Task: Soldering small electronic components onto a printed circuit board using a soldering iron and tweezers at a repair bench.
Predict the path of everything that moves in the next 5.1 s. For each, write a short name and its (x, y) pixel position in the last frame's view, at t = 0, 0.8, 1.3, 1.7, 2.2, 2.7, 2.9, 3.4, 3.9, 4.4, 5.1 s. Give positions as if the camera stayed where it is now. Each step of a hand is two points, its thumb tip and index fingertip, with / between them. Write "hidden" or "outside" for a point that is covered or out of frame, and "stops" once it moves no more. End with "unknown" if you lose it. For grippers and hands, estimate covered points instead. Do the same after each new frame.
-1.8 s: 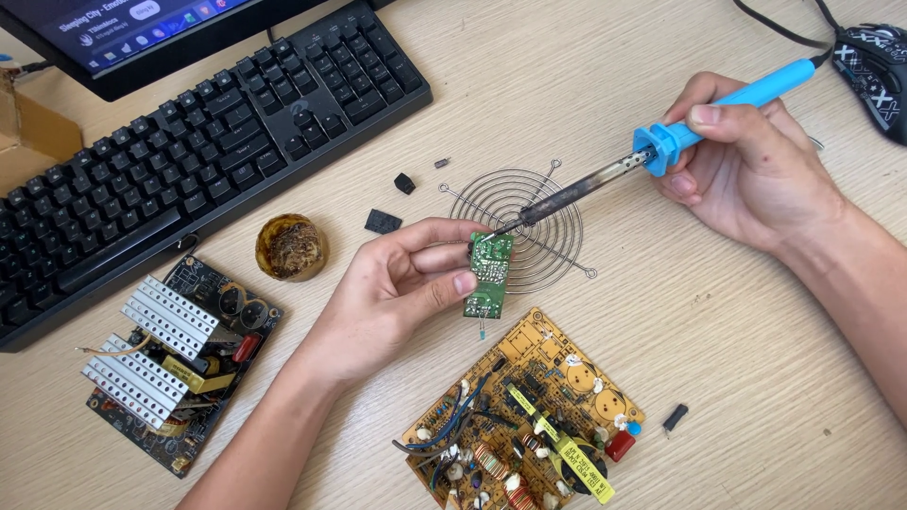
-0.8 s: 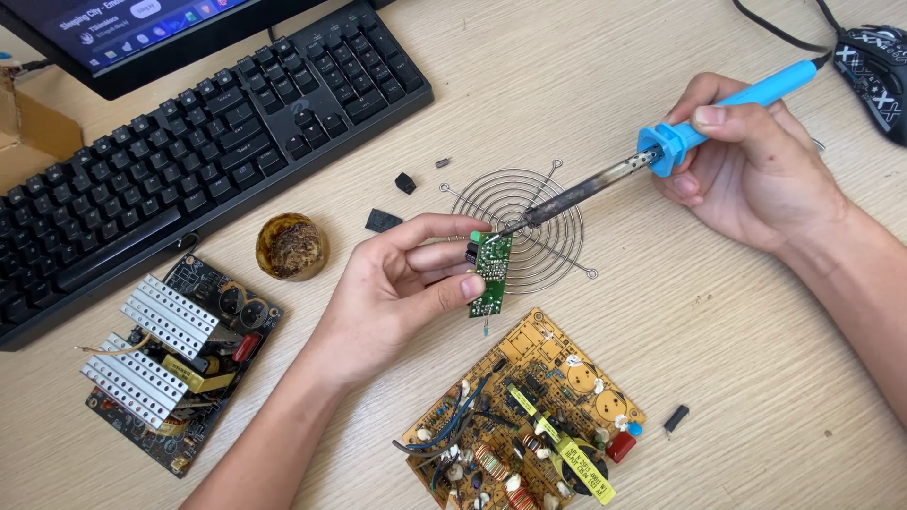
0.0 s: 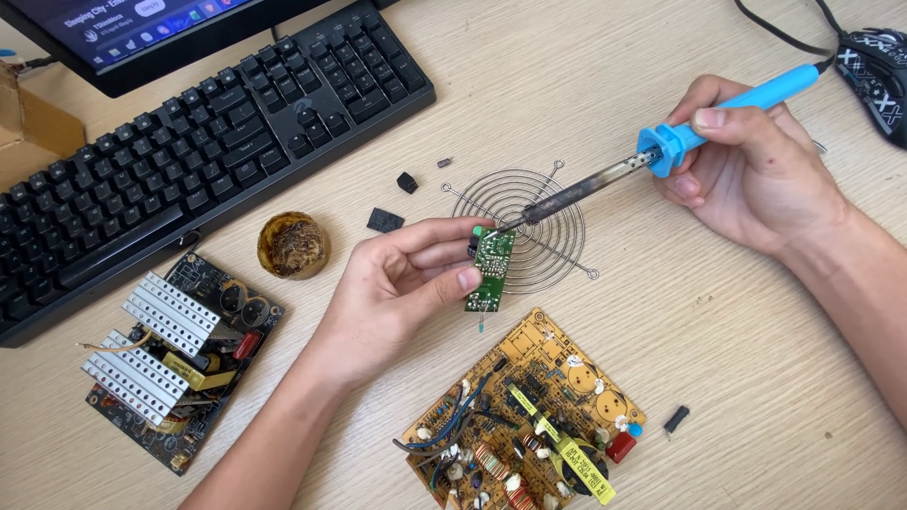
blue-handled soldering iron: (656, 153) (653, 151) (651, 158) (648, 159) (650, 164) (650, 163) (656, 162) (669, 161) (671, 166) (661, 149) (645, 145)
small green circuit board: (489, 271) (481, 261) (477, 257) (476, 256) (478, 259) (480, 261) (480, 267) (485, 275) (491, 280) (490, 270) (492, 269)
left hand: (481, 279)/(492, 228) (465, 264)/(483, 219) (461, 260)/(477, 223) (461, 258)/(475, 217) (463, 262)/(473, 221) (469, 265)/(482, 228) (469, 270)/(483, 223) (474, 280)/(488, 235) (479, 288)/(493, 234) (482, 281)/(487, 233) (491, 295)/(492, 237)
right hand: (696, 122)/(684, 129) (690, 129)/(679, 129) (689, 149)/(681, 137) (683, 137)/(680, 146) (689, 143)/(680, 148) (689, 141)/(680, 147) (692, 135)/(683, 144) (707, 134)/(692, 141) (710, 132)/(696, 144) (700, 124)/(683, 122) (678, 109)/(665, 122)

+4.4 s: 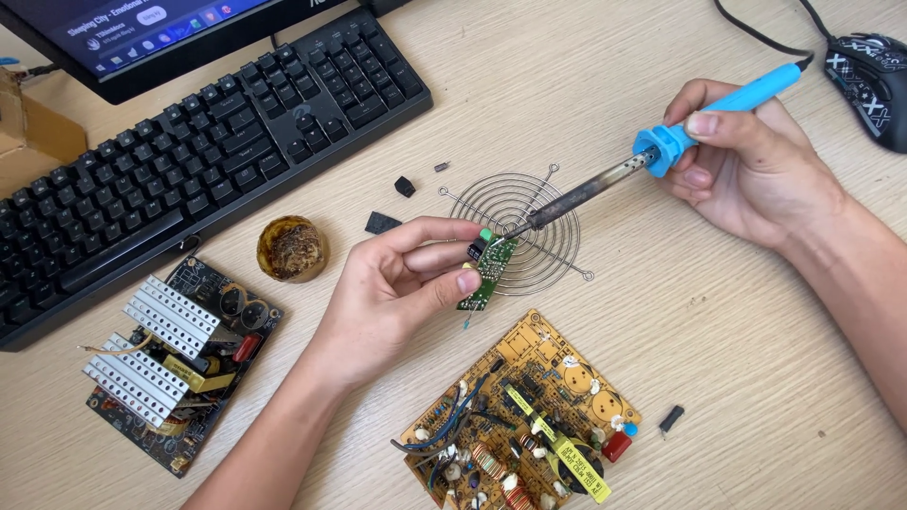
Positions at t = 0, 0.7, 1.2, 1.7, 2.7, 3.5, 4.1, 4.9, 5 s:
blue-handled soldering iron: (653, 153) (638, 149) (640, 143) (631, 136) (635, 144) stops
small green circuit board: (486, 272) (488, 271) (484, 273) (471, 255) (459, 272) (456, 269) (460, 269) stops
left hand: (479, 283)/(483, 236) (487, 297)/(488, 240) (476, 279)/(486, 232) (455, 257)/(461, 224) (438, 258)/(469, 240) (437, 257)/(468, 238) (438, 257)/(468, 236) (440, 258)/(471, 240) (445, 262)/(470, 235)
right hand: (690, 129)/(674, 126) (670, 114)/(656, 126) (674, 106)/(664, 130) (673, 107)/(657, 127) (678, 112)/(662, 125) stops

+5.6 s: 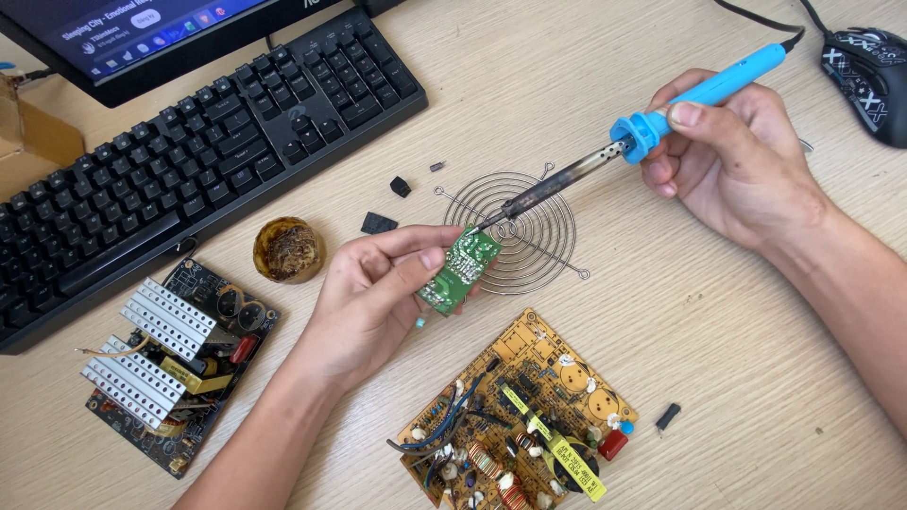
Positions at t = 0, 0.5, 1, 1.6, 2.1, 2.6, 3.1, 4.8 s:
blue-handled soldering iron: (629, 140) (636, 137) (700, 122) (647, 140) (644, 146) (636, 147) (678, 92) (567, 143)
small green circuit board: (459, 271) (462, 268) (473, 263) (481, 280) (488, 289) (490, 291) (488, 292) (470, 302)
left hand: (443, 262)/(464, 235) (443, 261)/(466, 233) (433, 254)/(452, 228) (461, 274)/(475, 231) (471, 290)/(479, 256) (474, 294)/(479, 258) (483, 305)/(488, 257) (397, 241)/(383, 198)
right hand: (670, 111)/(654, 118) (671, 110)/(655, 117) (665, 113)/(649, 118) (660, 112)/(639, 104) (659, 120)/(645, 126) (650, 120)/(639, 128) (706, 59)/(681, 80) outside

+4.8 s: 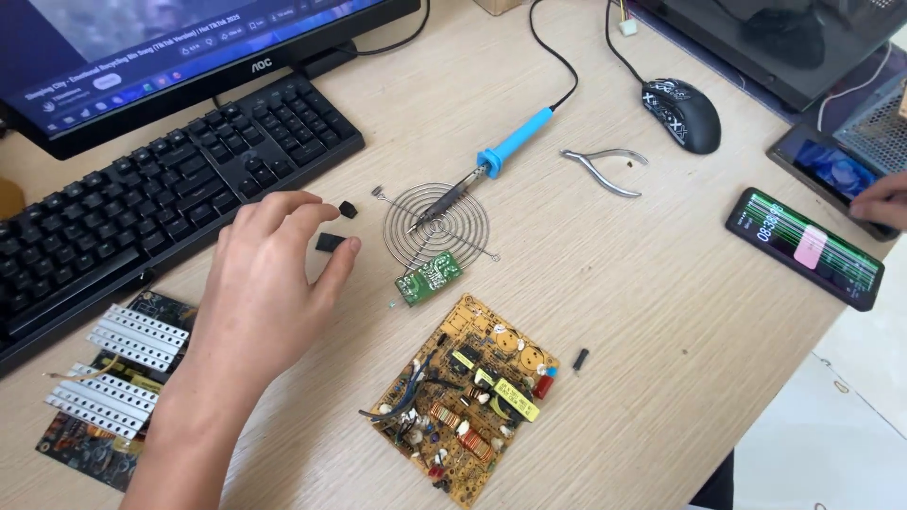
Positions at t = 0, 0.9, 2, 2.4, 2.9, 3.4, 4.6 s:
round tin of brown flux: (250, 268) (250, 268) (251, 271) (326, 244) (370, 245) (377, 247) (283, 227)
short piece of solder wire: hidden hidden (412, 241) (372, 238) (379, 213) (379, 216) (420, 224)
left hand: (351, 246)/(335, 215) (326, 269)/(309, 239) (297, 288)/(206, 267) (353, 278)/(304, 220) (399, 272)/(345, 215) (401, 279)/(356, 217) (313, 241)/(253, 211)
right hand: (844, 206)/(847, 199) (742, 173)/(741, 164) (434, 243)/(422, 227) (392, 243)/(389, 226) (400, 225)/(385, 207) (422, 216)/(395, 209) (431, 226)/(432, 215)

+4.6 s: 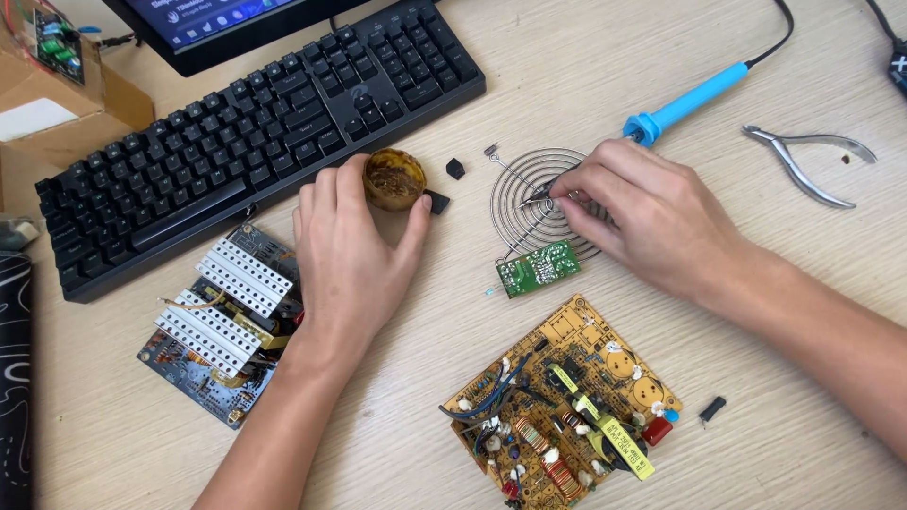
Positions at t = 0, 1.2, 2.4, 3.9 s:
left hand: (422, 200)/(366, 157) (429, 202)/(367, 175) (448, 216)/(409, 178) (448, 217)/(412, 180)

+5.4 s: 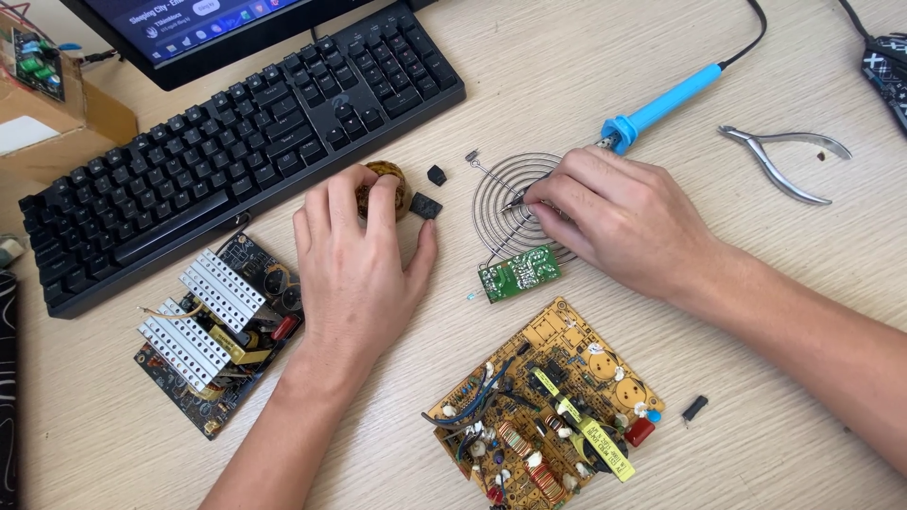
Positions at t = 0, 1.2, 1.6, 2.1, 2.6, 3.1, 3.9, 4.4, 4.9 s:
blue-handled soldering iron: (614, 137) (614, 137) (607, 157) (647, 121) (633, 119) (611, 131) (601, 159) (596, 166) (595, 169)
small green circuit board: (519, 273) (519, 273) (502, 279) (495, 279) (493, 282) (496, 284) (491, 293) stops
short piece of solder wire: (519, 204) (640, 207) stops
left hand: (428, 223)/(393, 188) (509, 339)/(465, 271) (499, 305)/(485, 267) (487, 303)/(481, 262) (484, 309)/(486, 269) (489, 310)/(485, 270) (483, 315)/(483, 273) (480, 311)/(489, 265) (478, 307)/(490, 267)
right hand: (529, 205)/(536, 198) (690, 102)/(687, 130) (662, 72)/(676, 121) (682, 56)/(701, 76) (700, 41)/(698, 87) (689, 54)/(683, 97) (667, 78)/(659, 116) (657, 78)/(657, 118) (659, 79)/(657, 115)

